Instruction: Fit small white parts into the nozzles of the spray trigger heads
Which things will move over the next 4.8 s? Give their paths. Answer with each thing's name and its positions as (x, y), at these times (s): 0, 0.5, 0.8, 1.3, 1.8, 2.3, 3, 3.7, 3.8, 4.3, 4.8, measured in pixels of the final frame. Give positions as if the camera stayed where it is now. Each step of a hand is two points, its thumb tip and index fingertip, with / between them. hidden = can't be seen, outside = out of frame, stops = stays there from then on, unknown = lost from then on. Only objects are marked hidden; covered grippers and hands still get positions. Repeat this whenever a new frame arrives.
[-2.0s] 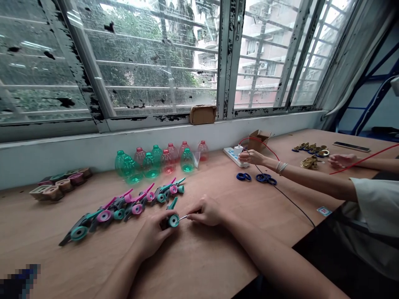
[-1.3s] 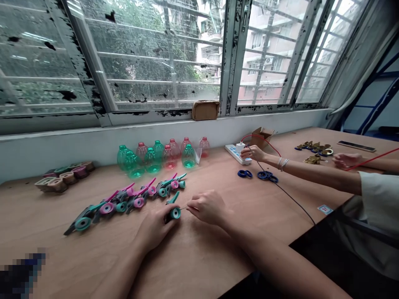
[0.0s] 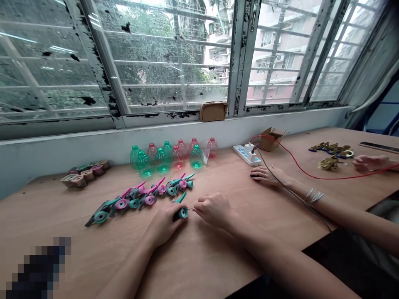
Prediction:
metal tweezers: (192, 209) (192, 212) (192, 207) (192, 212) (192, 210) (191, 211) (190, 212) (190, 206) (190, 207) (192, 208) (200, 196)
small white washer: (184, 213) (183, 214) (183, 212) (184, 215) (183, 212) (184, 213) (182, 213) (181, 212) (181, 212) (184, 213) (193, 199)
right hand: (194, 210)/(199, 213) (194, 212)/(193, 212) (194, 208)/(194, 209) (194, 211)/(199, 214) (193, 210)/(193, 210) (194, 212)/(198, 215) (191, 213)/(188, 212) (193, 208)/(191, 207) (192, 208)/(191, 208) (194, 208)/(193, 209) (206, 197)/(205, 199)

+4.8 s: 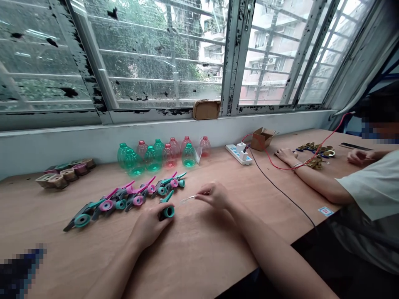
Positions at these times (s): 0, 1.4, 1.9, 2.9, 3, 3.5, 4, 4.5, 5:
metal tweezers: (191, 197) hidden hidden hidden hidden (186, 207) (188, 207) (190, 214) (189, 216)
teal and grey spray trigger head: (167, 211) (175, 223) (120, 250) (106, 250) stops
teal and grey spray trigger head: (175, 182) (175, 182) (195, 183) (178, 208) (179, 208) (174, 209) (178, 210) (177, 215) (178, 216)
small white washer: (184, 200) (221, 188) stops
small white washer: hidden hidden hidden (181, 209) (182, 208) (178, 209) (181, 212) (181, 217) (181, 217)
left hand: (172, 216)/(176, 208) (180, 231)/(185, 221) (138, 228)/(128, 238) (179, 217)/(179, 206) (182, 218)/(184, 208) (180, 213)/(179, 213) (178, 218)/(181, 216) (178, 221)/(183, 220) (175, 225)/(179, 225)
right hand: (198, 197)/(197, 199) (179, 188)/(182, 181) (191, 185)/(194, 182) (181, 219)/(182, 206) (180, 220)/(183, 206) (190, 207)/(189, 207) (196, 208)/(197, 211) (193, 214)/(198, 219) (196, 216)/(198, 220)

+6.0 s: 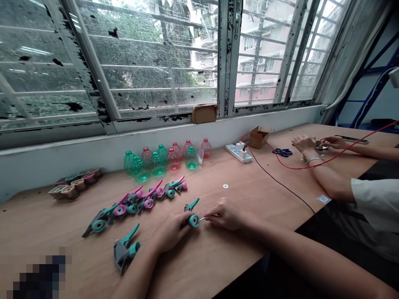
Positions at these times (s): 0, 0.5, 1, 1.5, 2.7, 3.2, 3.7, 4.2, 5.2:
right hand: (207, 219)/(205, 223) (207, 215)/(205, 218) (208, 216)/(212, 219) (207, 219)/(206, 222) (209, 216)/(210, 221) (206, 218)/(202, 220) (209, 219)/(204, 218) (207, 219)/(200, 217) (206, 217)/(201, 219)

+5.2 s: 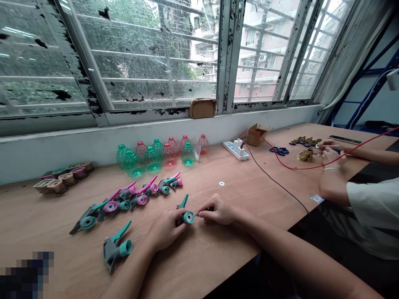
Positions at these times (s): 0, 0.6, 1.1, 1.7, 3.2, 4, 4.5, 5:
metal tweezers: (198, 214) (198, 214) (196, 218) (195, 218) (197, 211) (200, 212) (200, 215) (217, 191)
small white washer: (189, 218) (189, 218) (189, 218) (187, 216) (192, 215) (192, 215) (191, 213) (210, 190)
left hand: (185, 224)/(191, 222) (185, 224)/(190, 224) (186, 223)/(190, 225) (185, 222)/(187, 222) (185, 216)/(187, 211) (181, 215)/(185, 209) stops
right hand: (201, 216)/(195, 217) (201, 216)/(196, 217) (200, 219)/(200, 216) (198, 220)/(199, 218) (200, 213)/(201, 212) (205, 214)/(204, 212) (204, 216)/(203, 214) (219, 192)/(219, 195)

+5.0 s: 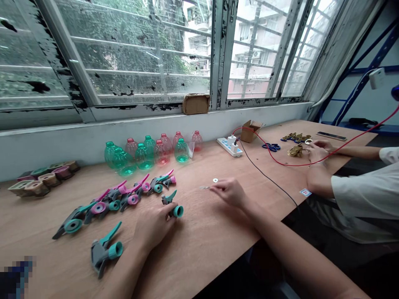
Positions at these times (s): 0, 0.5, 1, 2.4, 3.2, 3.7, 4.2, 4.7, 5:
metal tweezers: (210, 188) (223, 181) (222, 180) (226, 178) (195, 186) (198, 183) (199, 181) (190, 202) (192, 202)
teal and grey spray trigger head: (174, 208) (174, 210) (174, 209) (172, 209) (126, 238) (118, 239) stops
teal and grey spray trigger head: (72, 225) (72, 225) (72, 225) (72, 225) (72, 225) (74, 225) (163, 193) (178, 205) (179, 205)
small white washer: (203, 188) (216, 181) (216, 180) (221, 180) stops
small white washer: hidden hidden hidden hidden hidden hidden (166, 196) (182, 205) (182, 206)
left hand: (172, 215)/(178, 210) (172, 216)/(177, 213) (173, 216)/(178, 211) (173, 216)/(175, 216) (127, 247)/(134, 235) (72, 229)/(81, 220) (163, 202)/(165, 194) (182, 210)/(184, 211) (182, 211)/(182, 213)
right hand: (212, 189)/(213, 192) (223, 180)/(223, 184) (225, 179)/(222, 179) (228, 177)/(227, 178) (200, 188)/(194, 188) (202, 185)/(197, 185) (201, 185)/(196, 183) (193, 202)/(188, 204) (197, 200)/(198, 205)

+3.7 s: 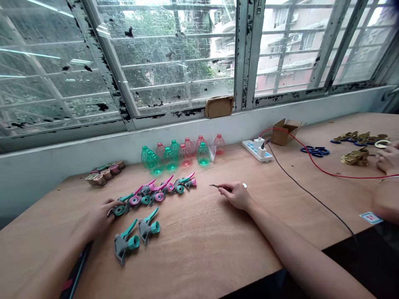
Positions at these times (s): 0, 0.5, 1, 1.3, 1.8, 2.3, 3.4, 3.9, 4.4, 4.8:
metal tweezers: (216, 186) (217, 185) (207, 205) (209, 205) (206, 208) (205, 207) (207, 207) (206, 203) (203, 206) (204, 207)
teal and grey spray trigger head: (118, 209) (182, 194) (196, 206) (196, 206) (197, 207) (199, 208) (195, 205) (194, 204) (196, 206) (197, 206)
small white washer: hidden (185, 196) (199, 207) (200, 207) (201, 209) (203, 209) (199, 207) stops
left hand: (117, 212)/(123, 206) (182, 201)/(184, 194) (199, 212)/(202, 212) (199, 212)/(200, 214) (200, 213)/(202, 213) (199, 215)/(202, 215) (199, 211)/(202, 210) (199, 210)/(202, 207) (202, 211)/(204, 211) (203, 212)/(204, 212)
right hand: (220, 189)/(216, 188) (219, 189)/(215, 186) (210, 205)/(205, 207) (214, 204)/(215, 208) (212, 202)/(216, 208) (212, 204)/(212, 207) (209, 209)/(206, 209) (207, 205)/(204, 208) (207, 207)/(206, 212) (207, 209)/(201, 208)

